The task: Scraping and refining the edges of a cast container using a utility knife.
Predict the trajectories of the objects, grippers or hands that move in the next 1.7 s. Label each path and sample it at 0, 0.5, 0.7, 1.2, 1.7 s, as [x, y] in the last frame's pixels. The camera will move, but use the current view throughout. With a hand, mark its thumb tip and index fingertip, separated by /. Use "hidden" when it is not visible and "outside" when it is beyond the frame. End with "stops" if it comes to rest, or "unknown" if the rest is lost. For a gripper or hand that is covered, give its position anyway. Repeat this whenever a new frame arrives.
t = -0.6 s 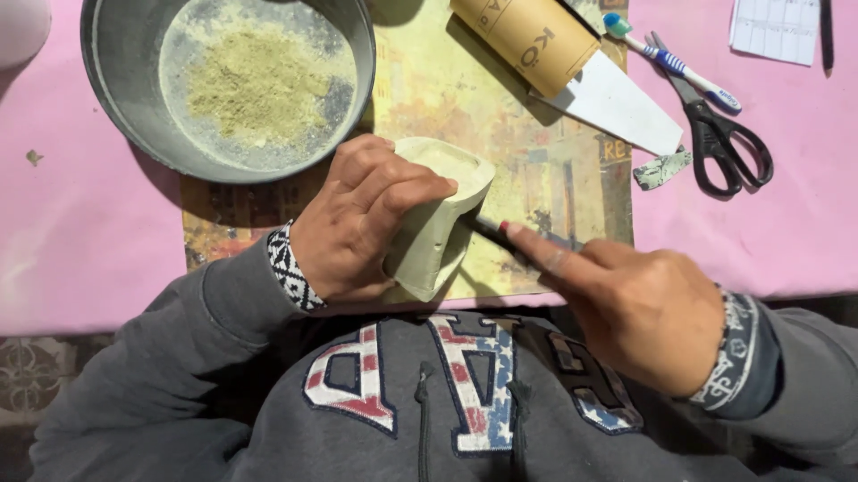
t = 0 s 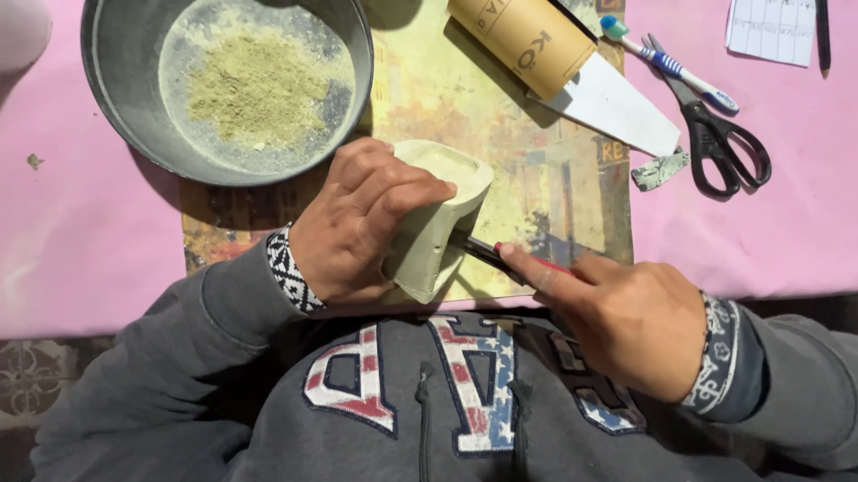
red and black utility knife: [523, 268] [525, 256] [522, 263] [534, 240] [530, 250]
left hand: [428, 268]/[447, 186] [435, 274]/[452, 187] [433, 276]/[448, 188] [417, 266]/[442, 181] [409, 266]/[437, 176]
right hand: [567, 309]/[498, 242] [567, 299]/[503, 232] [568, 305]/[496, 237] [566, 292]/[513, 231] [577, 302]/[521, 241]

